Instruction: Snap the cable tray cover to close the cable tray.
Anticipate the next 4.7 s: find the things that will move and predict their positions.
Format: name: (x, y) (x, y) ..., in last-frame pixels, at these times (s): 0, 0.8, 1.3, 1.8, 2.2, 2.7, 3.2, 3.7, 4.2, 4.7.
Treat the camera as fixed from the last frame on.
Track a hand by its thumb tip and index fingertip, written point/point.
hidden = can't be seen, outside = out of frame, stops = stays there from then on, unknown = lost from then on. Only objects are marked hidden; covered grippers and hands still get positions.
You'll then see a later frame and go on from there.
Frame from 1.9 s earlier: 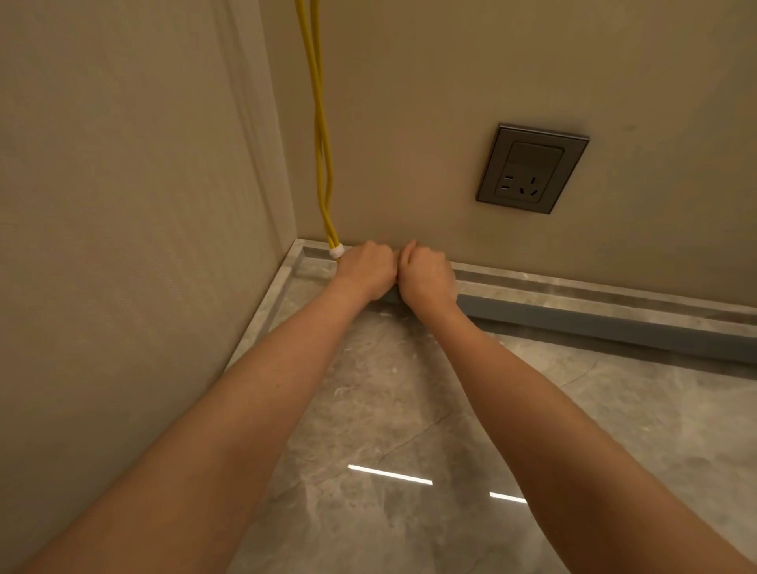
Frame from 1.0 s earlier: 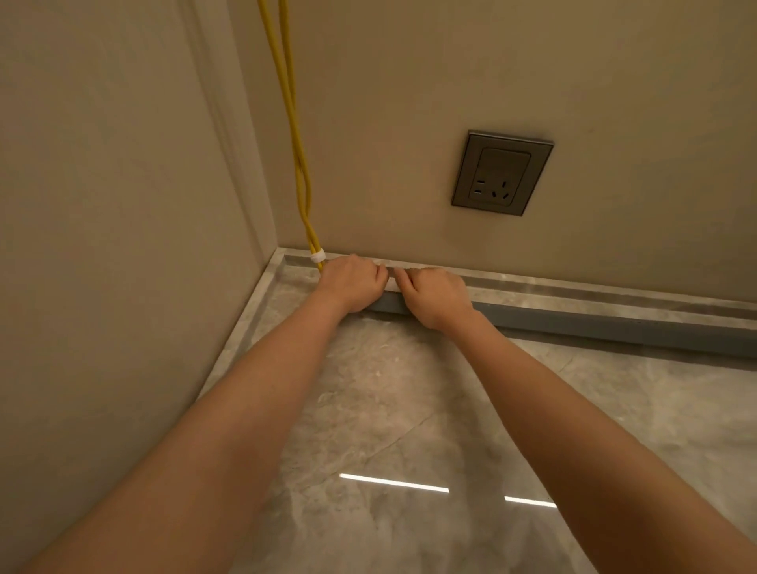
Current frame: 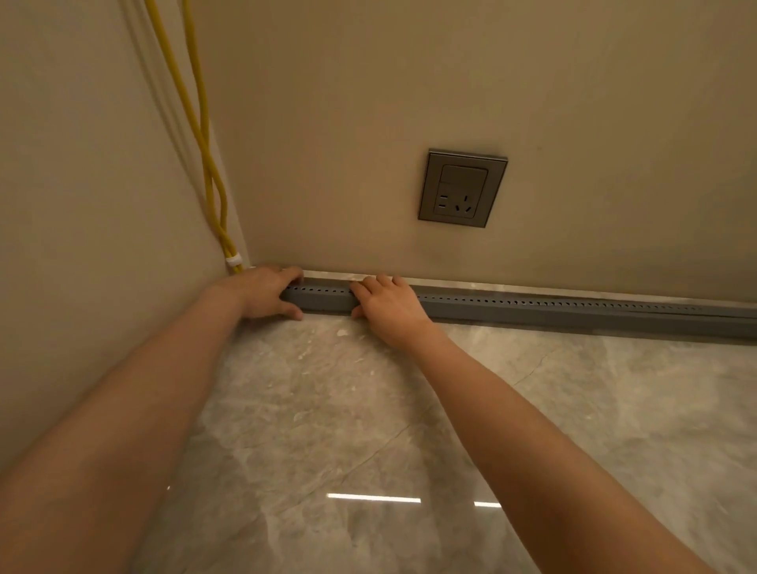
grey slotted cable tray with cover: (503, 309) (507, 306) (485, 305) (485, 311) (475, 309) (477, 308) (471, 314) (480, 327) stops
left hand: (305, 314)/(298, 287) (294, 295)/(298, 273) (297, 301)/(301, 280) (292, 298)/(303, 281) (295, 298)/(305, 283) (296, 298)/(303, 287) (296, 305)/(305, 290) (299, 323)/(299, 301) (295, 322)/(295, 317) (303, 322)/(302, 312)
right hand: (352, 302)/(352, 275) (395, 301)/(392, 282) (335, 288)/(345, 294) (355, 301)/(363, 293) (321, 299)/(334, 291) (328, 295)/(343, 285) (328, 302)/(331, 301) (326, 316)/(327, 307) stops

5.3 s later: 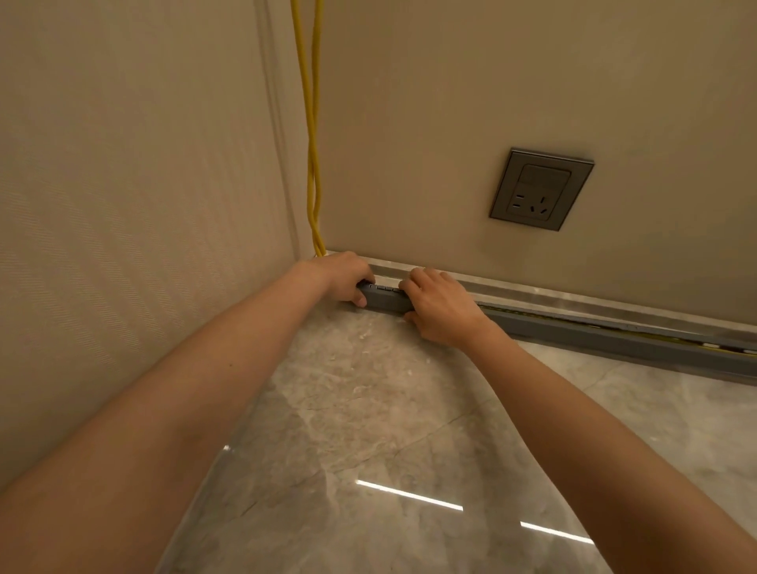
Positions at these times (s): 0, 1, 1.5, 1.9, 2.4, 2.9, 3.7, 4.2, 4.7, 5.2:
grey slotted cable tray with cover: (544, 329) (549, 319) (544, 315) (541, 317) (540, 318) (547, 319) (532, 321) (535, 326) (533, 325) (528, 323)
left hand: (365, 301)/(376, 282) (373, 305)/(385, 277) (354, 295)/(363, 278) (361, 294)/(360, 282) (363, 290)/(359, 281) (368, 289)/(366, 280) (366, 293)/(364, 281) (366, 302)/(365, 289) (366, 300)/(370, 284) (366, 287)/(366, 296)
right hand: (402, 308)/(398, 279) (399, 307)/(400, 278) (395, 291)/(399, 285) (393, 293)/(398, 287) (385, 287)/(388, 288) (400, 287)/(410, 285) (394, 290)/(392, 282) (393, 302)/(394, 291) (392, 308)/(392, 291) (381, 257)/(395, 280)

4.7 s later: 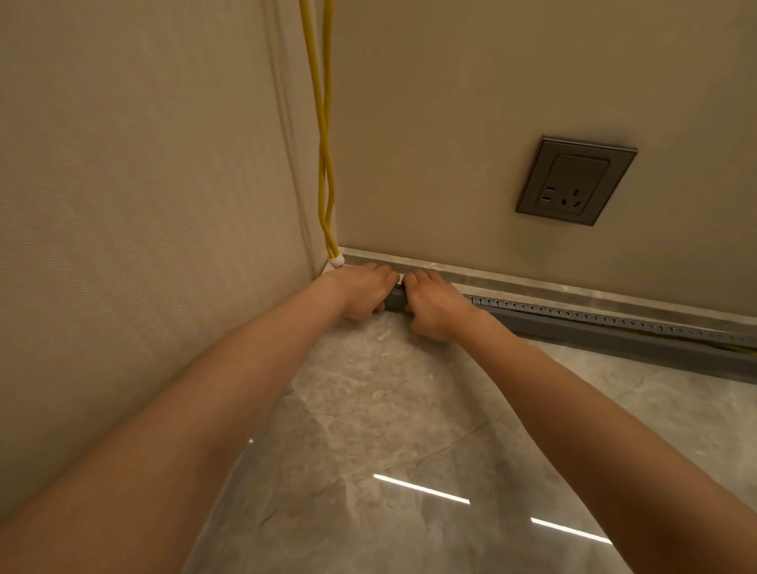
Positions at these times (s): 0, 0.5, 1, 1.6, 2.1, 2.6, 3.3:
grey slotted cable tray with cover: (562, 327) (557, 325) (557, 318) (555, 319) (555, 314) (589, 312) (651, 320)
left hand: (383, 299)/(387, 282) (384, 286)/(384, 295) (406, 247)/(389, 271) (402, 257)/(391, 274) (398, 269)/(397, 258) (363, 264)/(371, 252) (412, 272)/(423, 258)
right hand: (411, 308)/(411, 290) (399, 255)/(413, 278) (411, 244)/(413, 268) (415, 260)/(418, 275) (411, 298)/(415, 276) (431, 283)/(416, 255) (477, 309)/(464, 277)

